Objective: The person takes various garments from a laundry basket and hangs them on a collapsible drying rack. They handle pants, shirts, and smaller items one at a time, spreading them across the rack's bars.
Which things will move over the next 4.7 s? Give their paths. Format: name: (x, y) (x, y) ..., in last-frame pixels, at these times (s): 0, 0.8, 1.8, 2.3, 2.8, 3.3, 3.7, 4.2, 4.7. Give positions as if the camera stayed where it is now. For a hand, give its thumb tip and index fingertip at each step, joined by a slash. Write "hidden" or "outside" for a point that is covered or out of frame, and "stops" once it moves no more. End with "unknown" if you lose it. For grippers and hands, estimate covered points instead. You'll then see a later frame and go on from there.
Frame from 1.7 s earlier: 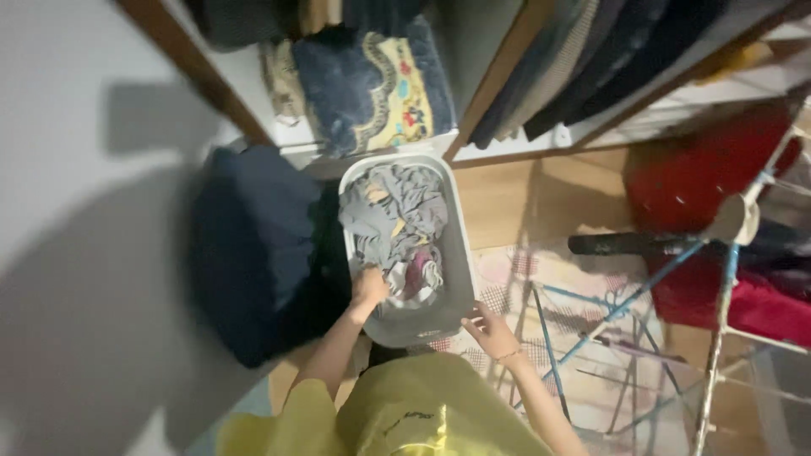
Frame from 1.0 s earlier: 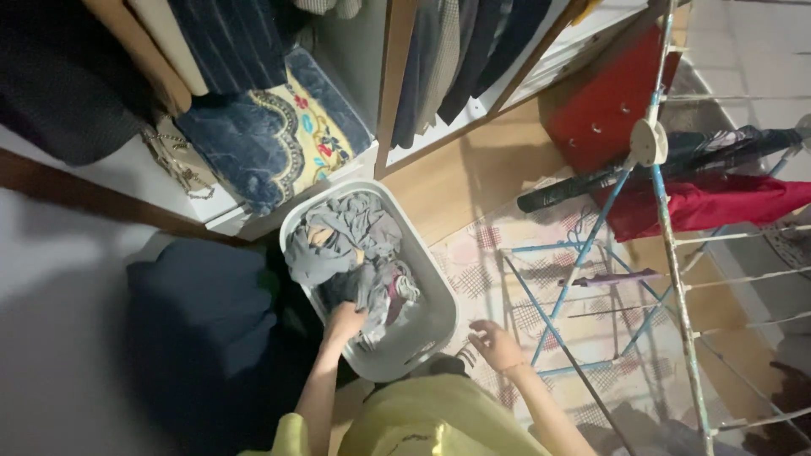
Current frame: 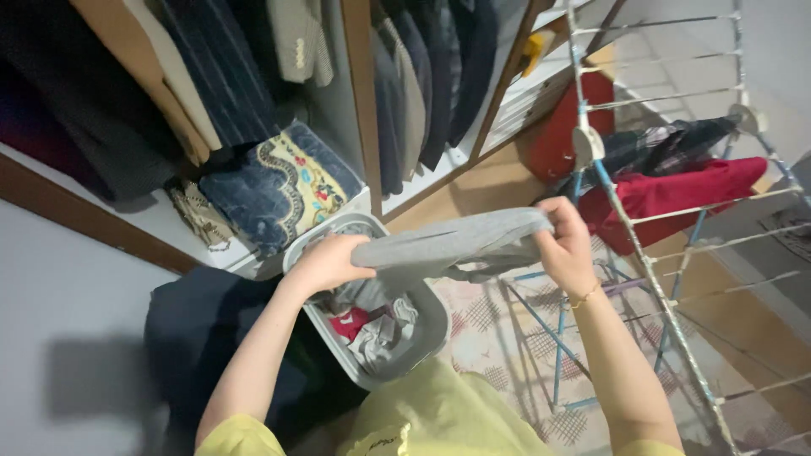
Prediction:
large gray undershirt: (456, 247) (712, 377) (645, 420) (618, 362) (630, 330) (643, 335) (599, 355) (629, 262) (553, 445)
left hand: (373, 275)/(368, 246) (477, 284)/(457, 279) (594, 368)/(588, 336) (469, 242)/(480, 240) (467, 207)/(471, 199) (453, 194)/(457, 197) (440, 215)/(449, 216) (489, 330)/(483, 319) (436, 345)/(443, 342)
right hand: (536, 227)/(538, 214) outside (740, 428)/(737, 413) outside outside outside outside outside outside

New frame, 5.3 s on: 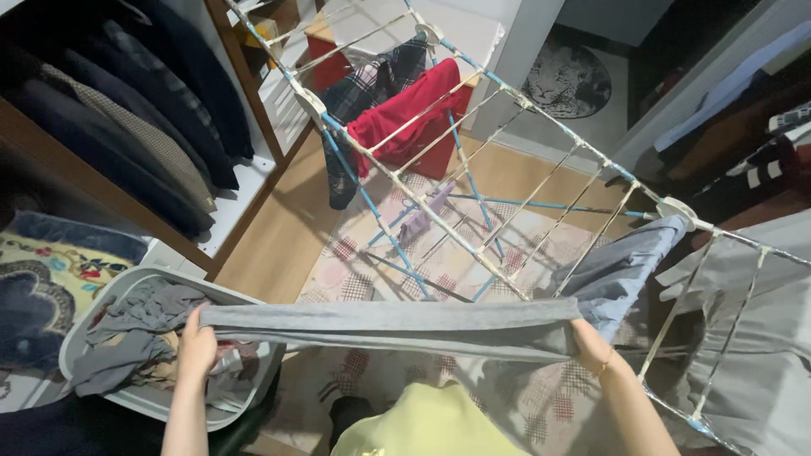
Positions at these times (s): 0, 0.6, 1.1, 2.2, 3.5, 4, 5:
large gray undershirt: (393, 329) (404, 281) (446, 49) (436, 159) (417, 136) (415, 107) (428, 167)
left hand: (207, 316)/(211, 305) (286, 177)/(322, 184) outside (395, 137)/(402, 128) (310, 123)/(308, 118) (346, 141)/(345, 131) (384, 156)/(375, 154)
right hand: (564, 307)/(540, 310) (578, 126)/(521, 147) outside (473, 94)/(473, 92) (539, 31)/(533, 32) outside (479, 106)/(488, 101)

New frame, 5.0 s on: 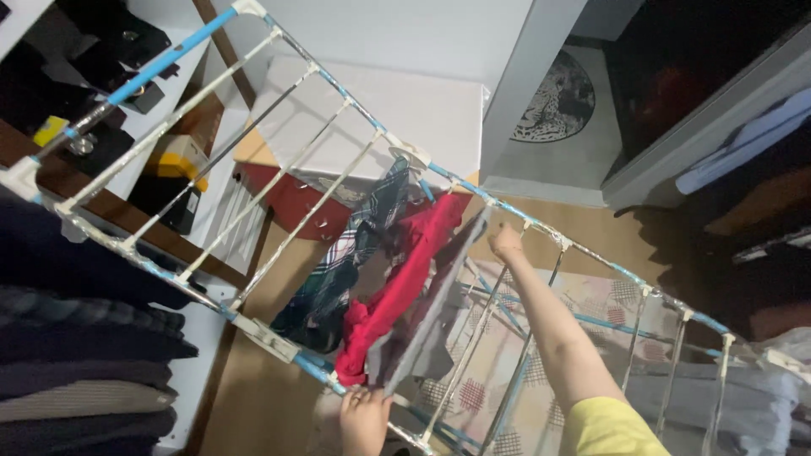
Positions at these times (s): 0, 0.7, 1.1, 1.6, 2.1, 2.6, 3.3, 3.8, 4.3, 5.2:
left hand: (391, 396)/(378, 393) (358, 391)/(354, 380) (376, 400)/(376, 402) outside outside outside outside outside outside outside
right hand: (488, 233)/(497, 222) (494, 204)/(503, 202) (506, 243)/(514, 237) (517, 361)/(507, 365) outside outside outside outside outside outside

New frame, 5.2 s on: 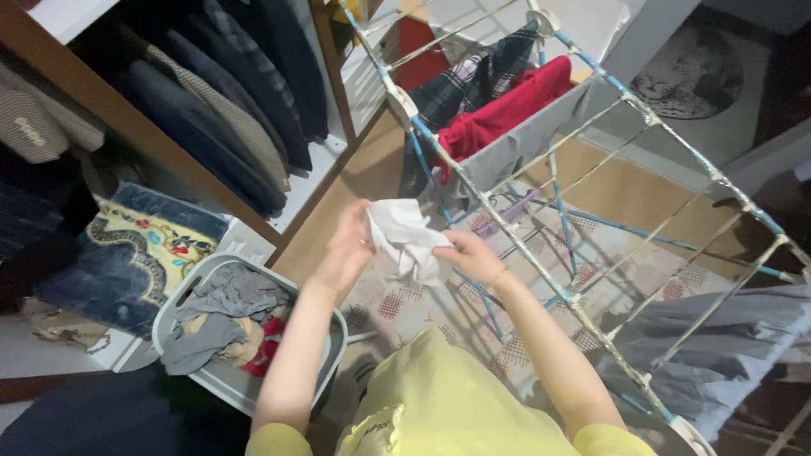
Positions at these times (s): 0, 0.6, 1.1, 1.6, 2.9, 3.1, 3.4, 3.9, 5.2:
white underwear: (405, 241) (482, 265) (467, 314) (447, 335) (471, 310) (480, 297) (508, 281) (507, 263) (512, 251)
left hand: (367, 236)/(372, 212) (417, 254)/(423, 247) (441, 271)/(456, 280) (413, 301)/(416, 299) (438, 305)/(434, 301) (452, 297)/(452, 295) (471, 282)/(474, 279) (482, 262)/(482, 261) (512, 238)/(518, 236)
right hand: (433, 258)/(429, 253) (553, 264)/(558, 261) (500, 305)/(511, 303) (501, 334)/(517, 341) (516, 307)/(519, 302) (519, 288)/(524, 288) (537, 275)/(541, 277) (529, 258)/(537, 255) (499, 251)/(501, 250)

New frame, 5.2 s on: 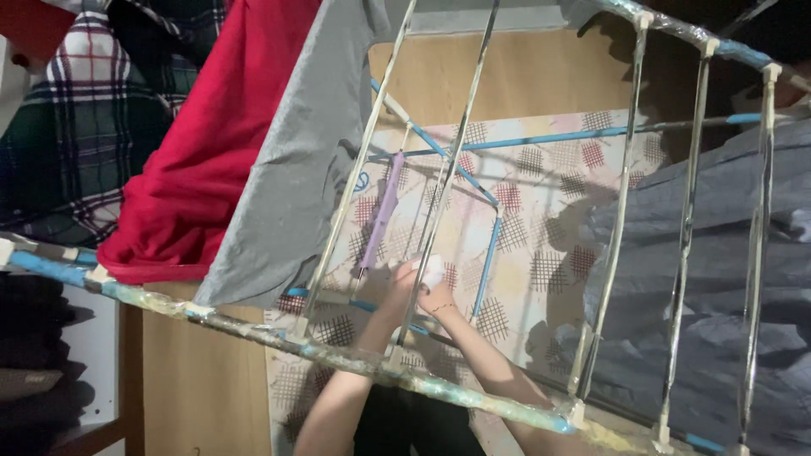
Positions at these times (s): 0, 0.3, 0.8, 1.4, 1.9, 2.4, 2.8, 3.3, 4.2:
white underwear: (431, 270) (437, 307) outside outside outside outside outside outside hidden
left hand: (421, 271)/(426, 260) (438, 302)/(444, 304) outside outside outside outside outside outside outside
right hand: (414, 284)/(415, 275) (429, 334)/(434, 318) outside outside outside outside outside outside outside

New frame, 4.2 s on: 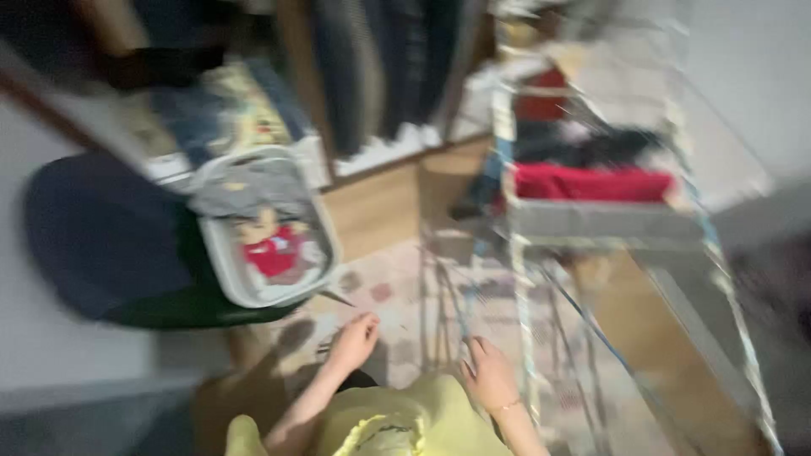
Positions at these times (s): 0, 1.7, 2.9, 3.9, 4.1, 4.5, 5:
small gray underwear: hidden (252, 173) (321, 253) outside outside outside outside
left hand: (375, 324)/(376, 318) (249, 193)/(253, 196) (300, 231)/(297, 231) outside outside outside outside

